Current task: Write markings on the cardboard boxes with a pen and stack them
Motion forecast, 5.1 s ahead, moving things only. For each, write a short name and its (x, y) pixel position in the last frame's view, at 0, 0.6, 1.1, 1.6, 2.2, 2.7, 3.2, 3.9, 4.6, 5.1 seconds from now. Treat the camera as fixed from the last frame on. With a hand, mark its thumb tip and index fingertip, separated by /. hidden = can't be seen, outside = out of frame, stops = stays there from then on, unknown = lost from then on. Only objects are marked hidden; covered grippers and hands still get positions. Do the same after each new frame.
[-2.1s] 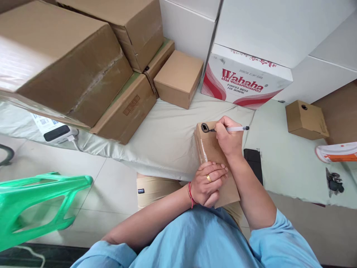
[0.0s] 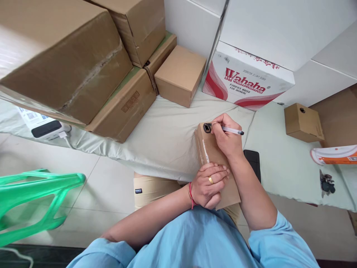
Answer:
pen with black ends: (227, 130) (272, 149) (282, 171) (285, 170) stops
black smartphone: (253, 165) (253, 165) (253, 165) (253, 167) (261, 167) (236, 156) (268, 163) (246, 173) stops
small narrow cardboard box: (218, 161) (216, 161) (219, 164) (227, 160) (226, 161) (218, 164) (228, 162) (231, 162) (288, 136) (287, 122)
left hand: (219, 194)/(232, 182) (215, 189)/(232, 182) (217, 217)/(225, 187) (217, 196)/(232, 186) (217, 197)/(231, 186) (218, 198)/(225, 192) (217, 198)/(231, 188) unknown
right hand: (215, 125)/(213, 128) (262, 136)/(256, 133) (282, 174)/(294, 166) (239, 173)/(257, 171) (244, 170)/(261, 165) (214, 163)/(245, 151) (250, 167)/(270, 163) (227, 209)/(253, 170) (300, 154)/(296, 155) (304, 132)/(297, 133)

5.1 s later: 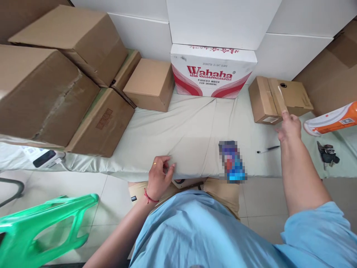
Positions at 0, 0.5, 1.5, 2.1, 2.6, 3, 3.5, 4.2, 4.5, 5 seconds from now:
black smartphone: (233, 161) (233, 161) (233, 161) (232, 162) (246, 158) (272, 155) stops
plain cardboard box with torn corner: (150, 84) (151, 83) (153, 84) (155, 81) (157, 80) (156, 82) (157, 81) (199, 136) (202, 143) (201, 143)
left hand: (172, 164)/(170, 161) (164, 96)/(134, 79) (166, 106)/(129, 78) (165, 101)/(127, 79) (163, 104)/(133, 84) (134, 87)/(136, 88) (128, 89)/(142, 94) (208, 195)/(212, 171) (197, 191)/(199, 194) (151, 171)/(147, 169)
right hand: (284, 107)/(279, 110) (286, 165)/(291, 166) (280, 172)/(283, 172) (226, 175)/(247, 159) (240, 165)/(259, 153) (263, 159)/(281, 155) (201, 117)/(198, 109) (228, 141)/(223, 134) (231, 149)/(230, 144) (229, 152)/(227, 151)

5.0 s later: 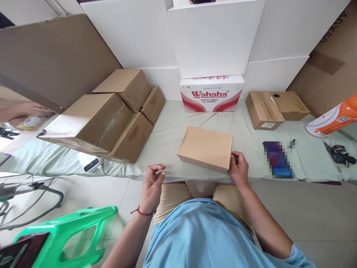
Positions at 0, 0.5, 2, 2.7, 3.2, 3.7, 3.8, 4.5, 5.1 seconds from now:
plain cardboard box with torn corner: (206, 149) (213, 152) (212, 139) (198, 149) (191, 148) (203, 144) (207, 145) (200, 151) (219, 140)
left hand: (165, 169)/(162, 169) (184, 169)/(190, 154) (185, 145)/(190, 144) (177, 159)/(180, 151) (176, 160)/(178, 151) (173, 159)/(175, 155) (173, 161)/(177, 158) (168, 155)/(178, 153) (199, 184)/(196, 158)
right hand: (231, 154)/(230, 154) (244, 159)/(236, 158) (240, 156)/(237, 153) (234, 168)/(231, 150) (218, 173)/(217, 154) (231, 166)/(232, 150) (234, 165)/(234, 151) (228, 169)/(230, 149) (236, 156)/(239, 149)

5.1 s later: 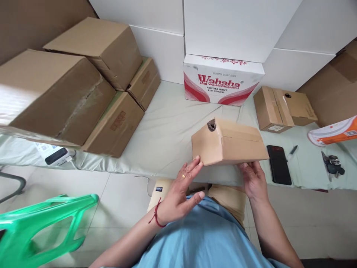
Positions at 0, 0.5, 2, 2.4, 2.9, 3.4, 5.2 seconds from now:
pen with black ends: (292, 153) (292, 153) (292, 153) (292, 153) (292, 153) (292, 153) (353, 134)
plain cardboard box with torn corner: (228, 142) (220, 144) (210, 148) (209, 152) (211, 155) (205, 141) (223, 140)
left hand: (203, 194)/(202, 164) (198, 204)/(198, 174) (171, 175)/(174, 160) (174, 176)/(170, 156) (185, 174)/(173, 148) (203, 182)/(177, 155) (223, 166)/(227, 155)
right hand: (243, 162)/(245, 153) (243, 162)/(242, 155) (240, 172)/(246, 153) (237, 171)/(238, 156) (239, 173)/(239, 157) (224, 174)/(231, 155) (354, 133)/(356, 131)

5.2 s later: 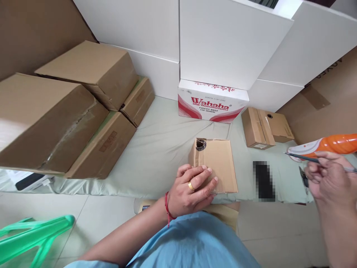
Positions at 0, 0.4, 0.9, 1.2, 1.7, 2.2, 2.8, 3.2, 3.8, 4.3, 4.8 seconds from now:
pen with black ends: (318, 161) (226, 146) (223, 147) (223, 147) (225, 144) (229, 145) (260, 162) (239, 169) (240, 168) stops
plain cardboard box with torn corner: (214, 166) (213, 170) (214, 168) (214, 167) (213, 168) (213, 168) (212, 167) (203, 165) (222, 134) (232, 133) (223, 133)
left hand: (213, 192)/(217, 182) (211, 196)/(214, 183) (211, 195)/(212, 186) (212, 195)/(212, 185) (212, 194)/(212, 185) (214, 194)/(213, 186) (206, 195)/(209, 186) (195, 189)/(202, 181) (208, 156)/(213, 148) (216, 152)/(232, 150) (207, 152)/(197, 136)
right hand: (318, 162)/(319, 161) (215, 146)/(213, 146) (212, 143)/(209, 149) (212, 145)/(211, 152) (214, 140)/(210, 143) (220, 143)/(217, 148) (251, 156)/(249, 150) (244, 179)/(234, 165) (232, 155)/(238, 132) (267, 167)/(268, 160) (254, 183)/(271, 180)

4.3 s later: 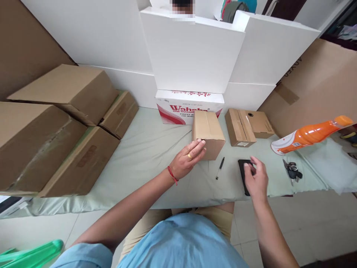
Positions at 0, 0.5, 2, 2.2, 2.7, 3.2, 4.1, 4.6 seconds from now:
black smartphone: (247, 176) (248, 176) (221, 150) (217, 145) (208, 137) (204, 137) (209, 172) (205, 178)
plain cardboard box with torn corner: (208, 135) (205, 136) (203, 139) (203, 135) (205, 135) (197, 135) (183, 135) (196, 139)
left hand: (196, 155)/(209, 151) (191, 155)/(180, 141) (192, 156)/(200, 148) stops
right hand: (247, 163)/(250, 157) (241, 181)/(258, 177) (217, 158)/(220, 147) (209, 156)/(219, 143) (197, 150)/(219, 137) (192, 149)/(215, 136) (204, 178)/(215, 170) (205, 177)/(211, 167)

